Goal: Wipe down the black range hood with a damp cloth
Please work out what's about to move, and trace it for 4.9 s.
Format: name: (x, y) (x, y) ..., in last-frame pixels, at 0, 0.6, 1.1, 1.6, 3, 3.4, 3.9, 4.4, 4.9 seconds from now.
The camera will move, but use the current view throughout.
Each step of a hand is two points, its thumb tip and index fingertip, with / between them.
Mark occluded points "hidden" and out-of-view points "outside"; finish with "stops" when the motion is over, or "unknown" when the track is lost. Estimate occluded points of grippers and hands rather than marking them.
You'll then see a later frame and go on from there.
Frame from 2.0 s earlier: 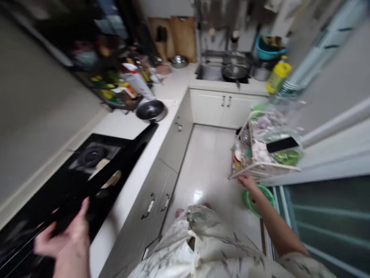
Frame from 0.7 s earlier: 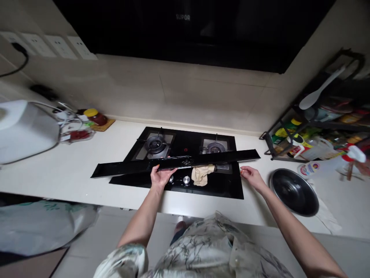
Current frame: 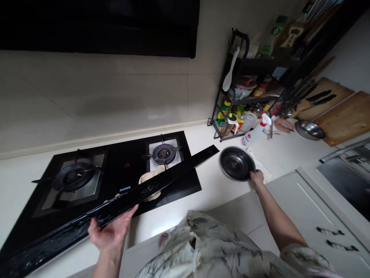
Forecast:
long black grease tray: (136, 197) (157, 204) (182, 189) (189, 181) (182, 188) stops
round metal bowl: (236, 163) (251, 165) (265, 165) stops
white spray bottle with red trigger: (254, 132) (254, 132) (254, 132) hidden (251, 191) (228, 199) (183, 209) (177, 211) (211, 196)
left hand: (96, 214)/(110, 204) (134, 213)/(140, 202) (161, 200)/(167, 195) (166, 195)/(175, 195) (117, 244)/(117, 243) (100, 261)/(98, 261) (86, 248)/(89, 246) unknown
right hand: (250, 171)/(253, 170) (263, 166)/(264, 169) (269, 148)/(275, 143) unknown

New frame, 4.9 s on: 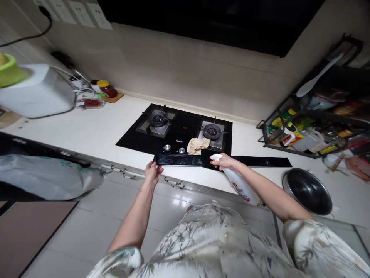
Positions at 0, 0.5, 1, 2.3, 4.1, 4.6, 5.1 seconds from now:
white spray bottle with red trigger: (238, 181) (266, 196) (275, 189) (274, 196) (346, 157) (328, 154) (329, 152)
left hand: (156, 162)/(154, 161) (157, 164)/(153, 163) (157, 166)/(154, 162) (153, 165)/(150, 164) (187, 144)/(184, 141) (202, 147)/(199, 143) (195, 139)/(193, 138)
right hand: (209, 164)/(210, 160) (258, 161)/(260, 162) (288, 161)/(289, 165) (255, 160)/(257, 161) outside (335, 141)/(342, 142) (304, 171)/(304, 171)

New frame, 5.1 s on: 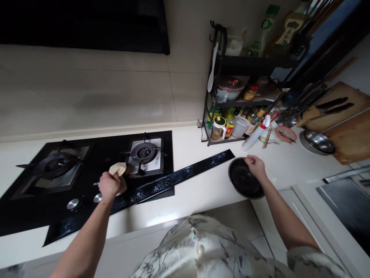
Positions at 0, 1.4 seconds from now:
round metal bowl: (247, 178) (240, 179)
beige cloth: (118, 175) (194, 170)
left hand: (118, 174)/(112, 176) (190, 172)/(191, 170)
right hand: (245, 159)/(246, 158) (221, 187)/(223, 181)

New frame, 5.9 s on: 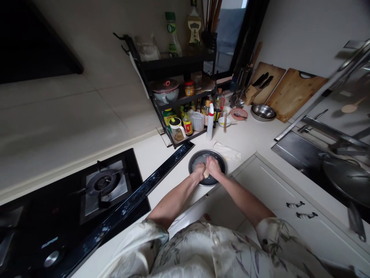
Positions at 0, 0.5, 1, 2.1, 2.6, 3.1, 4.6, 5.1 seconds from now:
beige cloth: (206, 171) (206, 171) (207, 161) (207, 169) (206, 169) (208, 161) stops
left hand: (210, 158)/(210, 160) (212, 162)/(210, 160) (209, 167)/(207, 163) (208, 171)/(215, 166) (210, 172)/(207, 169) (206, 172)/(206, 159) unknown

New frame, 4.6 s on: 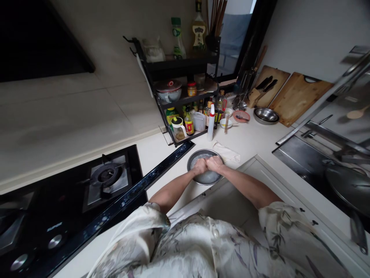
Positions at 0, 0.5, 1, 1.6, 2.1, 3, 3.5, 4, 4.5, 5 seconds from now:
beige cloth: (206, 164) (206, 164) (198, 155) (127, 197) outside (25, 124) (37, 57) outside (7, 79) outside
right hand: (207, 164)/(207, 161) (207, 163)/(207, 161) (201, 157)/(200, 152) (143, 163)/(153, 158) (21, 225)/(28, 230) unknown

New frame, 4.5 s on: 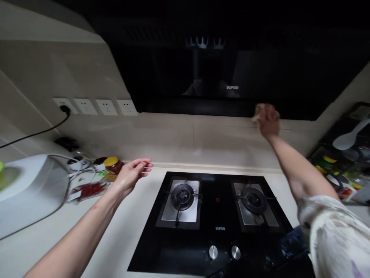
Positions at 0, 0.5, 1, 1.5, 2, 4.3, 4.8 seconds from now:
beige cloth: (264, 114) (214, 114) (280, 111) (296, 106) (225, 111) hidden (218, 128)
left hand: (151, 162)/(151, 162) (175, 164)/(174, 163) (207, 171)/(201, 172) (206, 183)/(201, 185) (185, 187)/(185, 188) (147, 200)/(149, 204) (158, 199)/(159, 202)
right hand: (260, 119)/(260, 109) (207, 112)/(202, 106) (274, 111)/(276, 101) (290, 110)/(302, 102) (216, 112)/(222, 99) unknown

